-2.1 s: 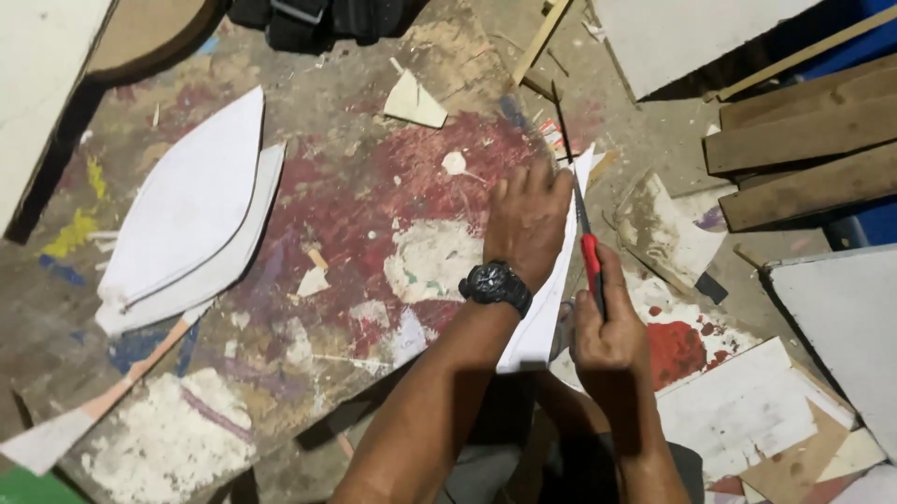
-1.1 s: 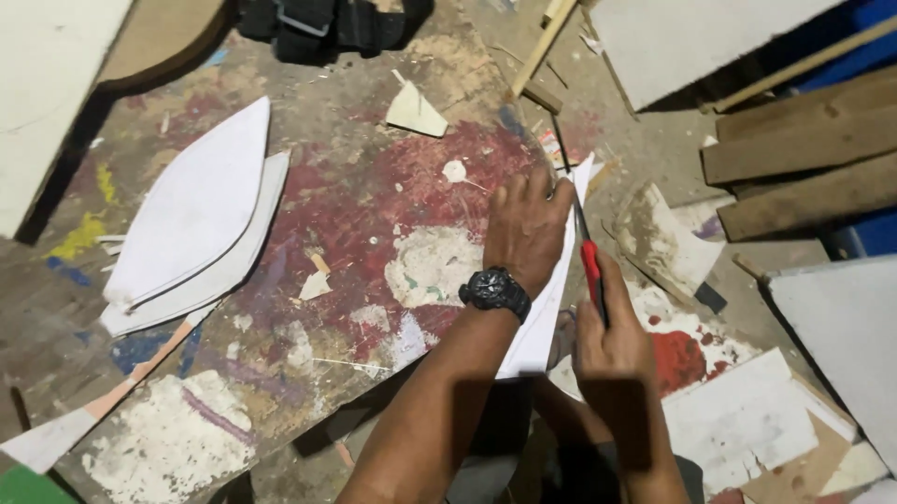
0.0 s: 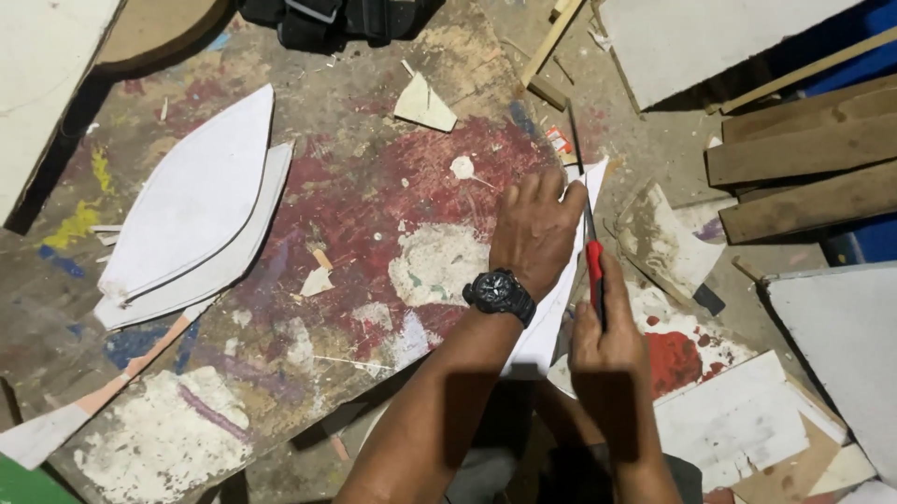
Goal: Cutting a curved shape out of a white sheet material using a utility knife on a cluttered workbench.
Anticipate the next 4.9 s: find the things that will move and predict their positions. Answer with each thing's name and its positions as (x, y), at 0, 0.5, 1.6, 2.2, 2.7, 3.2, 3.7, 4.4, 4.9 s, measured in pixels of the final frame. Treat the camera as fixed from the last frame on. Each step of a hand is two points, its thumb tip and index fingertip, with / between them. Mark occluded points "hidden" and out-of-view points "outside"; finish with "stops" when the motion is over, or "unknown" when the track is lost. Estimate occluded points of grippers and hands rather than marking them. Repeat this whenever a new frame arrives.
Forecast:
red-handled hand saw: (591, 235) (595, 243) (593, 236) (588, 226) (595, 230) (601, 277) (613, 308) (601, 274) (610, 285)
left hand: (562, 202)/(572, 198) (564, 203)/(576, 196) (555, 202)/(573, 187) (556, 189)/(569, 175) (557, 188)/(568, 174) (555, 190)/(570, 174) (554, 192)/(572, 173) stops
right hand: (583, 301)/(602, 247) (595, 322)/(601, 260) (586, 303)/(602, 247) (582, 285)/(598, 232) (596, 300)/(608, 243) (604, 348)/(611, 296) (607, 357)/(603, 297) (599, 345)/(612, 287) (610, 355)/(615, 299)

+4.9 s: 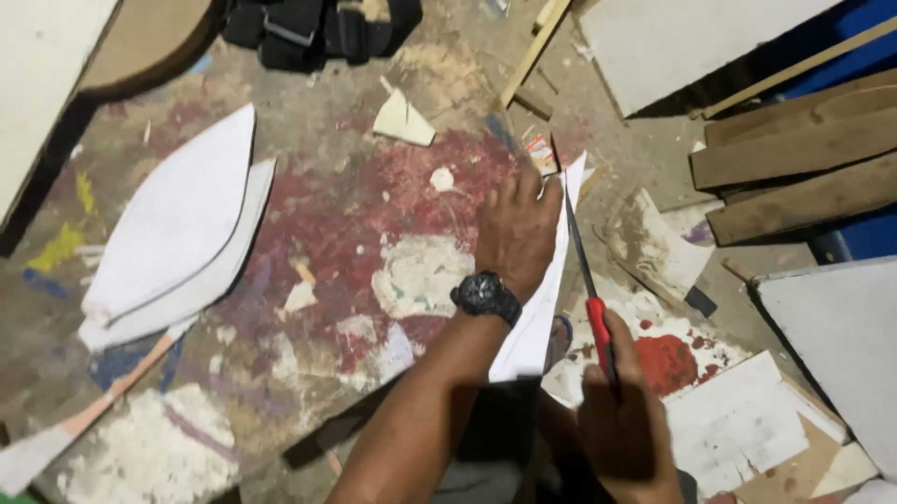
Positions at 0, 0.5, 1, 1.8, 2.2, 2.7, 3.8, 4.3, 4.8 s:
red-handled hand saw: (590, 291) (588, 292) (569, 242) (573, 242) (581, 282) (587, 294) (578, 267) (585, 301) (572, 239)
right hand: (593, 361)/(597, 305) (596, 377)/(601, 310) (572, 313)/(579, 256) (574, 312)/(587, 252) (553, 371)/(579, 339) (580, 375)/(601, 314) (551, 356)/(578, 308) (559, 393)/(579, 321) (564, 296)/(577, 243)

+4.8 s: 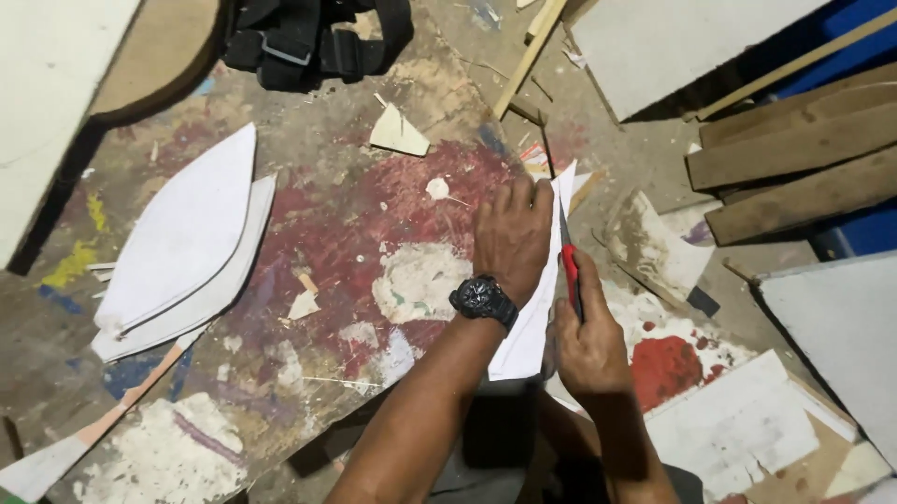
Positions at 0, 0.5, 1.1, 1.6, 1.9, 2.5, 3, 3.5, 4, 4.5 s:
red-handled hand saw: (566, 242) (561, 231) (564, 231) (560, 236) (564, 235) (573, 262) (566, 244) (589, 322) (570, 249) (568, 243)
long white sheet with pencil lines: (535, 295) (530, 280) stops
left hand: (538, 205)/(543, 187) (528, 178)/(532, 177) (548, 173)/(538, 184) (551, 174)/(543, 176) (540, 173)/(547, 173) (536, 174)/(546, 171) (541, 172)/(546, 174) (534, 177)/(542, 178) (534, 177)/(540, 177) (542, 172)/(544, 180)
right hand: (560, 297)/(572, 246) (560, 299)/(572, 249) (562, 292)/(576, 240) (555, 292)/(572, 242) (563, 298)/(580, 248) (574, 334)/(581, 277) (570, 314)/(571, 258) (579, 386)/(570, 353) (568, 307)/(583, 258) (568, 309)/(579, 254)

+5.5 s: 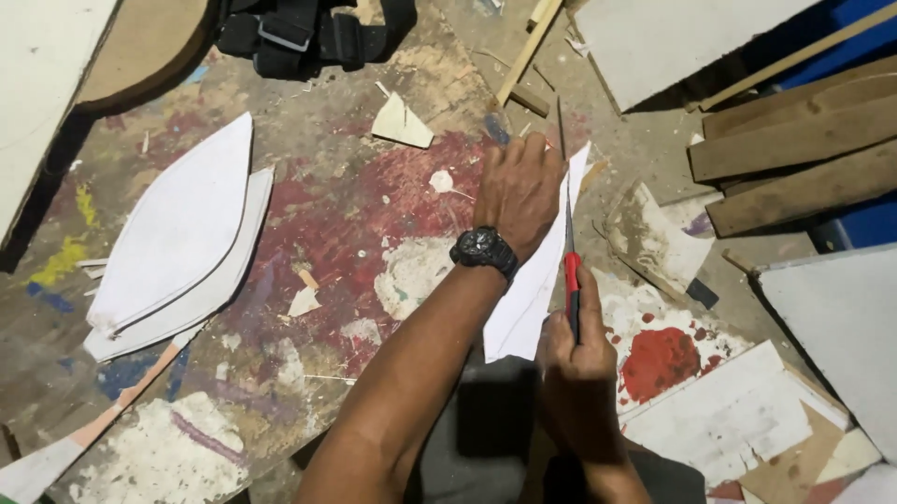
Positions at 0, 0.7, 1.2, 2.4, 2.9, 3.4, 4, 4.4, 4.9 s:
red-handled hand saw: (570, 248) (574, 245) (582, 255) (575, 254) (570, 248) (592, 314) (573, 234) stops
left hand: (536, 168)/(546, 169) (551, 162)/(550, 170) (539, 168)/(551, 168) (540, 161)/(549, 163) (543, 165)/(552, 162) (542, 164)/(549, 162) (556, 162)/(547, 174) (559, 159)/(545, 173) (553, 155)/(542, 161)
right hand: (566, 319)/(586, 265) (571, 323)/(586, 260) (575, 323)/(594, 284) (564, 317)/(571, 316) (567, 315)/(574, 262) (583, 358)/(564, 323) (569, 299)/(585, 245) (561, 303)/(576, 249) (568, 293)/(581, 240)

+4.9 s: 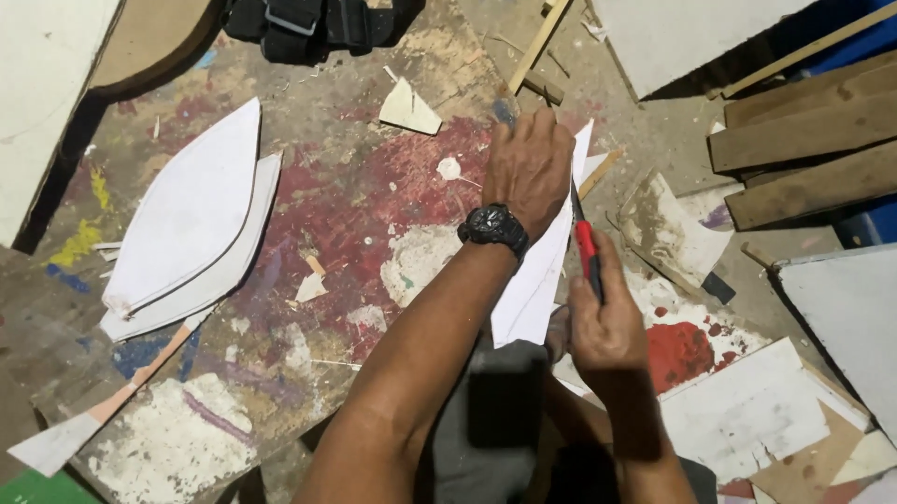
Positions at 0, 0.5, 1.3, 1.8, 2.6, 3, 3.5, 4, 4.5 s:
red-handled hand saw: (580, 218) (588, 271) (590, 296) (575, 222) (595, 313) (576, 227) (581, 251) (589, 271) (578, 224)
left hand: (565, 143)/(553, 150) (557, 142)/(560, 149) (549, 144)/(555, 151) (545, 146)/(549, 160) (548, 149)/(554, 146) (552, 145)/(556, 153) (551, 143)/(556, 147) stops
right hand: (575, 283)/(591, 230) (579, 345)/(582, 304) (576, 368)/(583, 311) (573, 294)/(596, 241) (595, 378)/(570, 331) (569, 291)/(593, 237) (563, 313)/(578, 287) (560, 336)/(566, 330) (568, 281)/(582, 227)

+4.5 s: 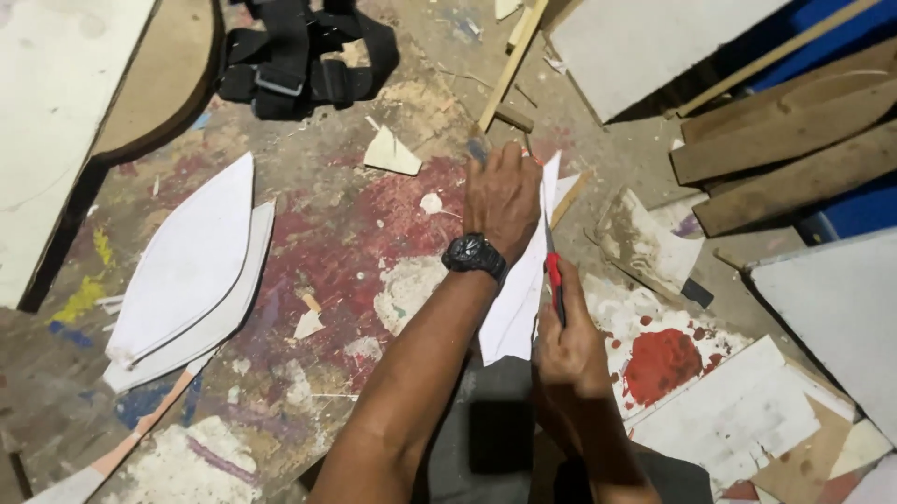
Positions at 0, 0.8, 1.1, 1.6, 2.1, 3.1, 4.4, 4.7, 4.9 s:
red-handled hand saw: (551, 248) (561, 256) (557, 288) (554, 249) (561, 308) (550, 246) stops
right hand: (548, 301)/(556, 250) (559, 317)/(566, 266) (558, 358)/(554, 346) (551, 305)/(559, 256) (566, 367)/(577, 318) (548, 316)/(553, 263) (551, 308)/(558, 256) (556, 305)/(565, 256) (556, 304)/(566, 254)

